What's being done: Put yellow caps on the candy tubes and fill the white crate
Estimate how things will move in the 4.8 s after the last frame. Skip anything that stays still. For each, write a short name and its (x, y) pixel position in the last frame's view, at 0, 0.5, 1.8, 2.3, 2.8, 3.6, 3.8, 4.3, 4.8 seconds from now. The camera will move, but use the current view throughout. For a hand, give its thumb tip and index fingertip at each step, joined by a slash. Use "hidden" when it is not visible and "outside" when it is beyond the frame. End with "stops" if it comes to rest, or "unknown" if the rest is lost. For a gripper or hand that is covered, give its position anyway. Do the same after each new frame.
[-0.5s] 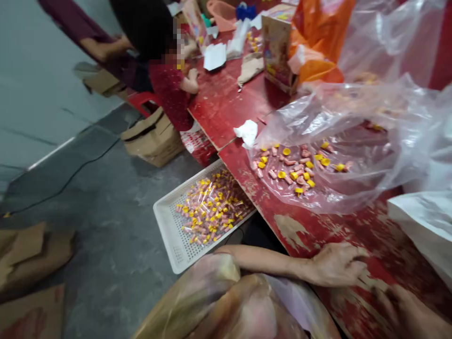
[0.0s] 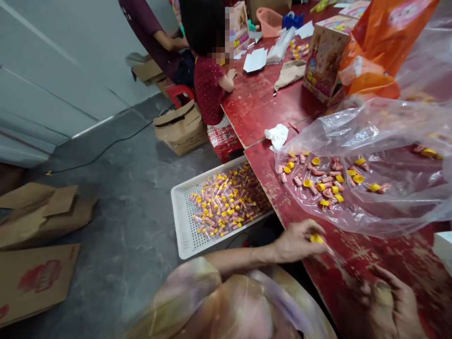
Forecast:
yellow-capped candy tube: (321, 243) (287, 212) hidden hidden hidden hidden hidden hidden hidden
yellow-capped candy tube: hidden hidden hidden hidden (264, 203) (344, 274) (347, 275) outside outside
left hand: (332, 249)/(327, 237) (293, 220)/(286, 202) (225, 195)/(226, 194) (231, 189)/(229, 188) (263, 204)/(268, 202) (349, 282)/(345, 275) (350, 280)/(349, 276) (362, 270)/(376, 262) (367, 246)/(370, 247)

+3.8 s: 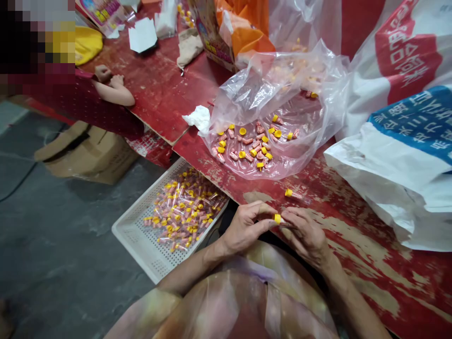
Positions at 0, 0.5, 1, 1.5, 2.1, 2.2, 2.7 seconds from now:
yellow-capped candy tube: (278, 218) (341, 247) (340, 246) (331, 232) (311, 217) (310, 220) (315, 227)
yellow-capped candy tube: (294, 195) (296, 186) (293, 185) (294, 194) (295, 208) (292, 212) (297, 217)
left hand: (278, 222)/(280, 219) (295, 206)/(302, 195) (295, 187)/(298, 186) (295, 187)/(301, 180) (298, 209)/(298, 205) (303, 220)/(302, 210) (310, 229)/(306, 219)
right hand: (285, 228)/(281, 216) (345, 249)/(350, 250) (345, 250)/(349, 254) (330, 237)/(334, 240) (317, 229)/(317, 218) (317, 231)/(317, 222) (315, 236)/(319, 221)

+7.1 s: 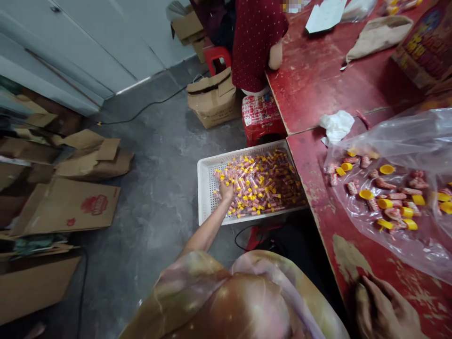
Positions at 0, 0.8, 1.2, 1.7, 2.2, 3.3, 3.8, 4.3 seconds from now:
yellow-capped candy tube: hidden (267, 184) (298, 204) (349, 260) (369, 282) hidden hidden (378, 289)
right hand: (356, 287)/(361, 276) (362, 281)/(367, 275) (363, 281)/(368, 275) (375, 282)/(371, 270) (370, 293)/(370, 289) unknown

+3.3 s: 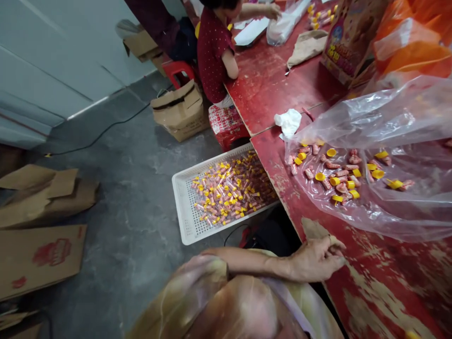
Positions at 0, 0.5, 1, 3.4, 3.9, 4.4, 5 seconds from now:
left hand: (345, 263)/(350, 253) (346, 260)/(354, 253) (353, 273)/(351, 256) (243, 205)/(239, 190) unknown

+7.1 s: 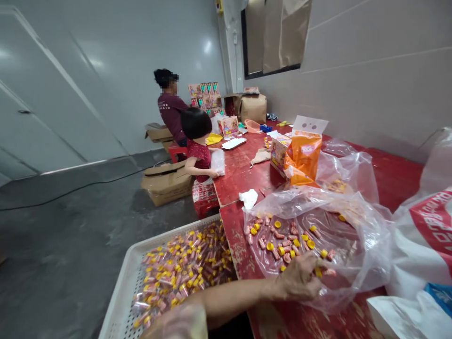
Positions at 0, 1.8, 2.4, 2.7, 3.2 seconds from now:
left hand: (319, 278)/(330, 273) outside outside outside outside

